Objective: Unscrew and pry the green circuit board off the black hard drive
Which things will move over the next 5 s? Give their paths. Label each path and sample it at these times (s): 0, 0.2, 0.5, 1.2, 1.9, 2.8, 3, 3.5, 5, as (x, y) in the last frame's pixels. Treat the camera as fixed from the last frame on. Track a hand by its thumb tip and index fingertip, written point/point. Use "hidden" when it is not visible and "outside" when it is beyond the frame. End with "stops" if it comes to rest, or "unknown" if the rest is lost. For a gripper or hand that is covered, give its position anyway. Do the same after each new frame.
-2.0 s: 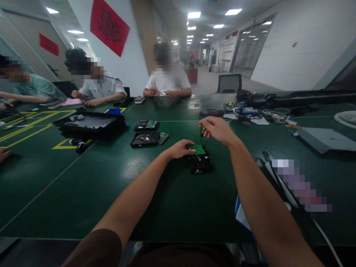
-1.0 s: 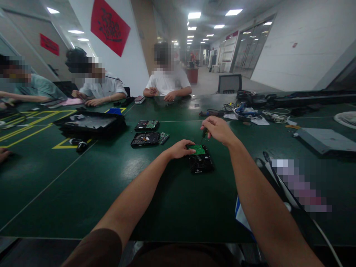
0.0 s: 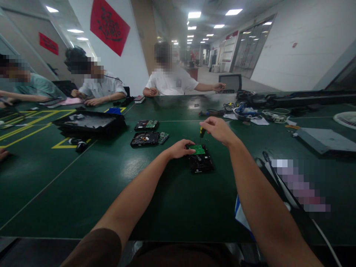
right hand: (201, 123)/(203, 127) (202, 121)/(202, 126) (201, 121)/(200, 126) (202, 120)/(199, 125) (203, 123)/(198, 121) (205, 124)/(204, 119) stops

